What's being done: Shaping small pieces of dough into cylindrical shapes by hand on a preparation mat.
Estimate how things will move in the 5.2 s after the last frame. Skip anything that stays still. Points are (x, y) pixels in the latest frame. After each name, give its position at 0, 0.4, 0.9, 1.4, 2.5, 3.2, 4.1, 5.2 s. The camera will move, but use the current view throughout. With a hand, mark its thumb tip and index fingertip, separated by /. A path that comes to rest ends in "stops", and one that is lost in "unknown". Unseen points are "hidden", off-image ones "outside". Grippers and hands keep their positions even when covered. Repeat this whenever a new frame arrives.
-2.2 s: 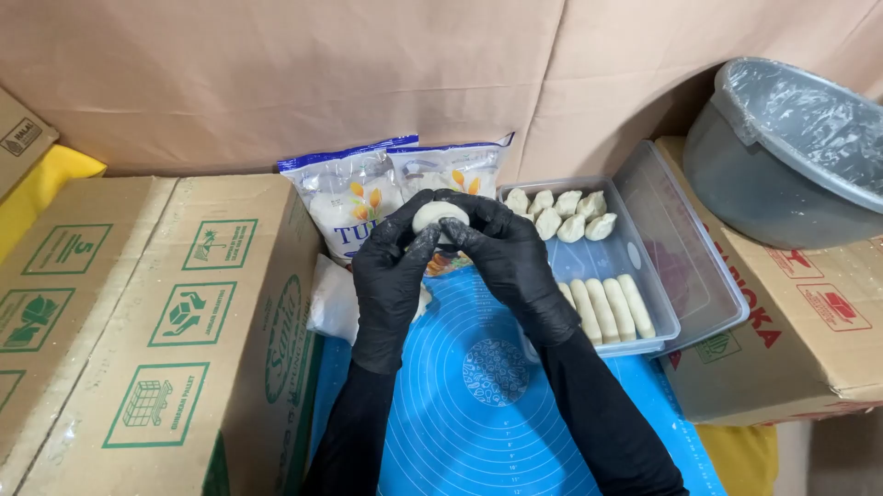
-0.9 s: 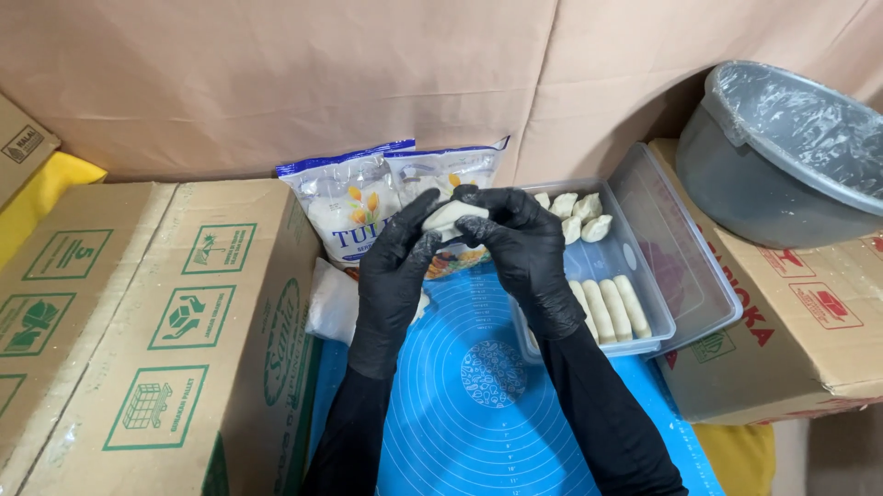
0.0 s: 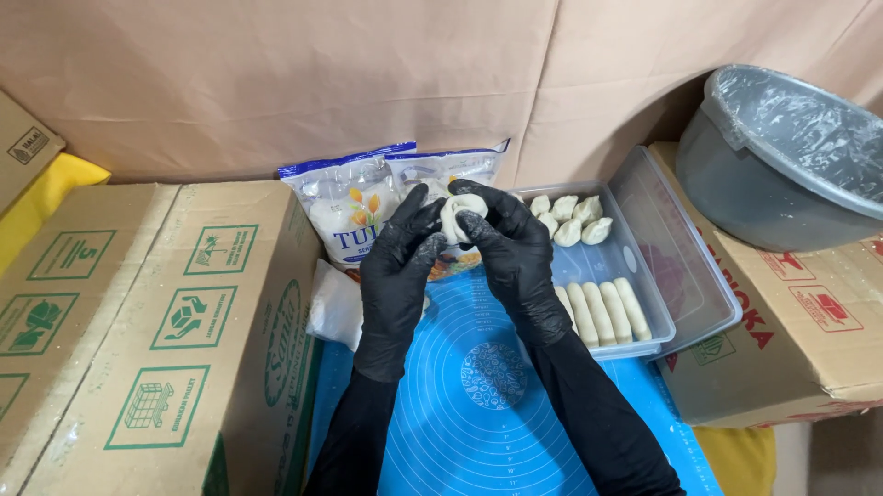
small white dough piece: (461, 216) (445, 218) (433, 213) (421, 221) (484, 238) (480, 230) (518, 236) hidden
left hand: (435, 235)/(423, 194) (444, 233)/(430, 199) (429, 228)/(413, 205) (404, 224)/(397, 193) (426, 228)/(390, 178) (348, 222)/(346, 194) (373, 222)/(380, 195) (420, 235)/(413, 189)
right hand: (458, 207)/(468, 179) (451, 217)/(449, 180) (429, 236)/(438, 192) (443, 233)/(450, 176) (491, 187)/(474, 213) (495, 195)/(466, 179) (529, 182)/(529, 226) (444, 233)/(446, 198)

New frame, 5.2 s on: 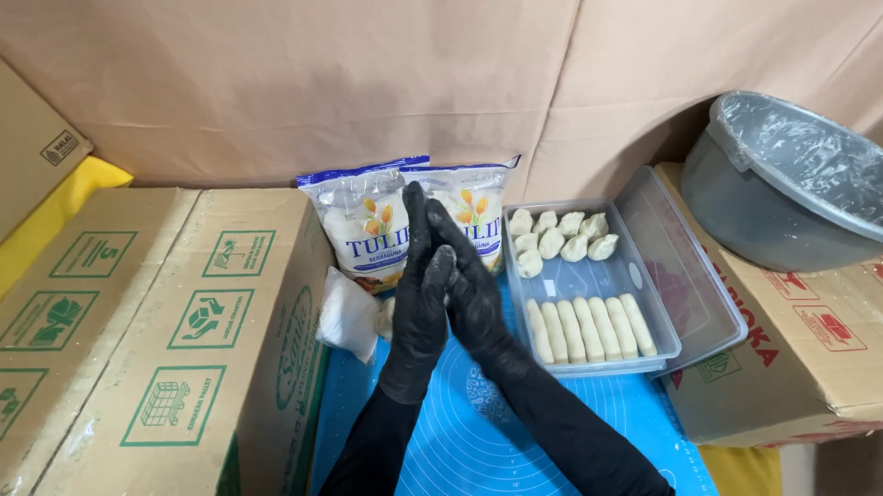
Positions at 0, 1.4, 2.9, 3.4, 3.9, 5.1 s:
small white dough piece: hidden hidden hidden hidden (458, 284) (420, 265)
left hand: (438, 241)/(432, 197) (445, 253)/(444, 236) (458, 225)/(446, 205) (486, 260)/(493, 253) (455, 241)/(464, 216) (410, 221)/(402, 187)
right hand: (460, 241)/(463, 207) (417, 259)/(438, 191) (461, 249)/(462, 202) (446, 257)/(443, 243) (514, 202)/(497, 205) (425, 273)/(426, 226)

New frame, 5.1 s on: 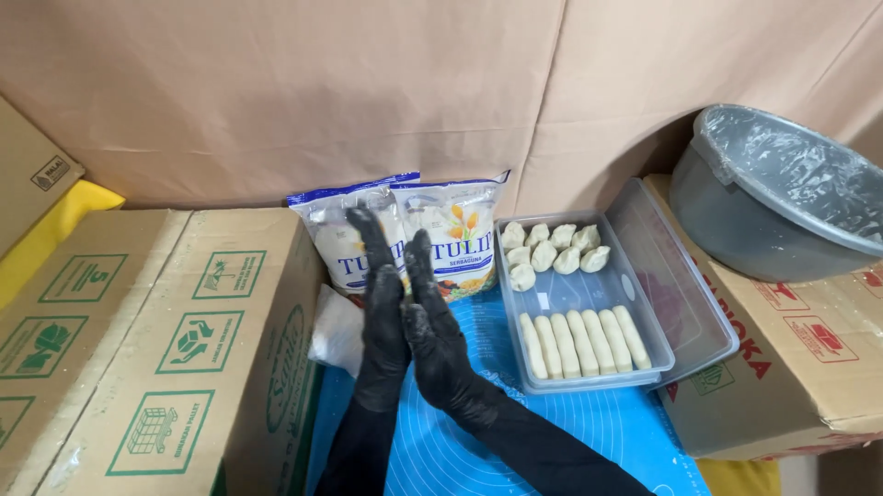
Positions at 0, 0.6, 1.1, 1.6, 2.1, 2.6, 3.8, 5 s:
small white dough piece: (406, 285) (404, 312) (442, 301) (474, 273) (420, 269) (367, 264) (362, 294) (376, 246)
left hand: (396, 241)/(388, 207) (400, 281)/(388, 239) (424, 264)/(396, 233) (350, 254)/(336, 223) (386, 256)/(385, 220) (367, 247)/(356, 219) (339, 255)/(360, 279) (357, 242)/(370, 221)
right hand: (408, 294)/(409, 246) (422, 303)/(421, 251) (454, 248)/(423, 255) (486, 225)/(473, 244) (511, 219)/(515, 266) (505, 230)/(430, 218) (527, 216)/(503, 213) (534, 213)/(509, 211)

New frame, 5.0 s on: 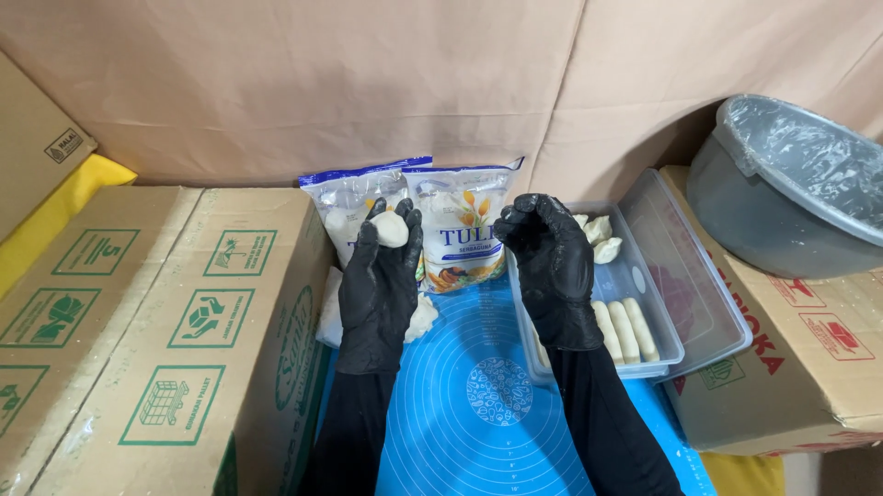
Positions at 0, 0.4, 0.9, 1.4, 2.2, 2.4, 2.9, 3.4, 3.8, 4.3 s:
small white dough piece: (389, 230) (371, 278) (372, 231) (379, 270) (533, 259) (497, 216) (540, 255) (531, 252) (475, 245) (432, 308)
left hand: (370, 225)/(383, 205) (351, 240)/(368, 243) (356, 229)/(376, 208) (348, 244)/(378, 243) (397, 242)/(379, 206) (366, 240)/(361, 212) (352, 240)/(356, 220) (353, 239)/(358, 219) (399, 237)/(392, 204) (434, 254)/(426, 204)
right hand: (552, 201)/(525, 199) (555, 199)/(530, 197) (553, 200)/(530, 200) (534, 202)/(512, 197) (539, 205)/(535, 241) (531, 197)/(499, 187) (547, 198)/(550, 242) (530, 211)/(527, 225) (494, 220)/(464, 197) (442, 298)/(443, 218)

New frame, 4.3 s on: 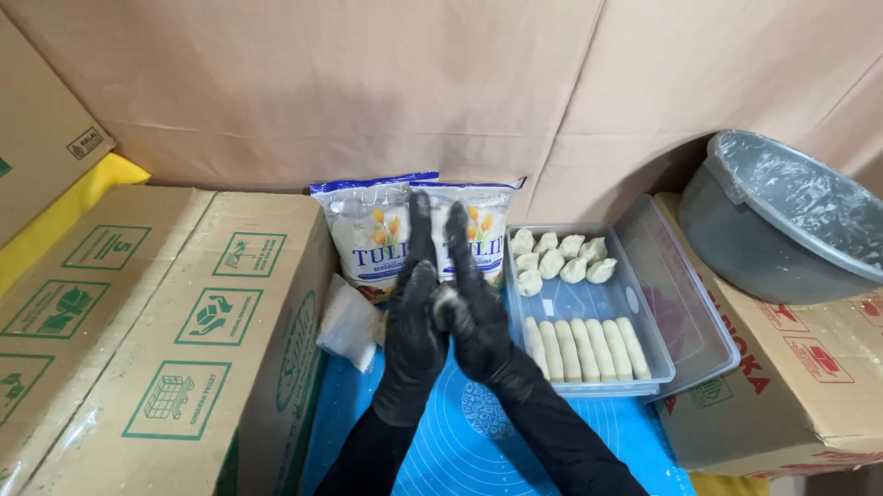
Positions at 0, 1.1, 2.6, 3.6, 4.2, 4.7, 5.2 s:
small white dough piece: (444, 304) (457, 318) hidden hidden hidden hidden hidden
left hand: (449, 254)/(441, 207) (340, 300)/(346, 281) (364, 344)/(376, 335) (367, 343)/(378, 335) (368, 352)/(380, 336) (369, 348)/(381, 335) (371, 343)/(382, 335)
right hand: (457, 293)/(459, 219) (445, 314)/(444, 294) (407, 350)/(443, 295) (414, 368)/(448, 314) (410, 410)/(445, 346) (413, 347)/(448, 291) outside/(453, 429)

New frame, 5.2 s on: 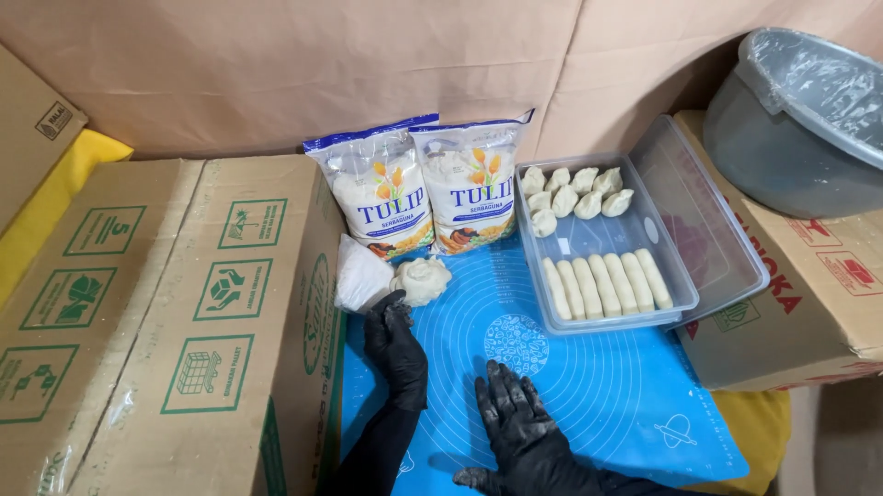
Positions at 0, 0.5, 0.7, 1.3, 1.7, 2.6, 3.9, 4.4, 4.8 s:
small white dough piece: hidden (484, 328) (484, 328) (472, 324) (459, 180) (430, 231) (532, 214) (464, 222) (554, 192)
left hand: (387, 303)/(397, 294) (388, 303)/(399, 296) (386, 301)/(399, 291) (395, 307)/(406, 290) (417, 158)/(434, 118) (422, 172)/(393, 132) (427, 168)/(431, 127) (467, 192)/(445, 145) (555, 216)/(566, 178)
right hand: (451, 474)/(478, 376) (457, 254)/(464, 224) (471, 294)/(460, 278) (476, 334)/(468, 306) (446, 189)/(460, 154) (458, 201)/(433, 159) (585, 121)/(551, 96) (481, 213)/(478, 152) (590, 118)/(599, 88)

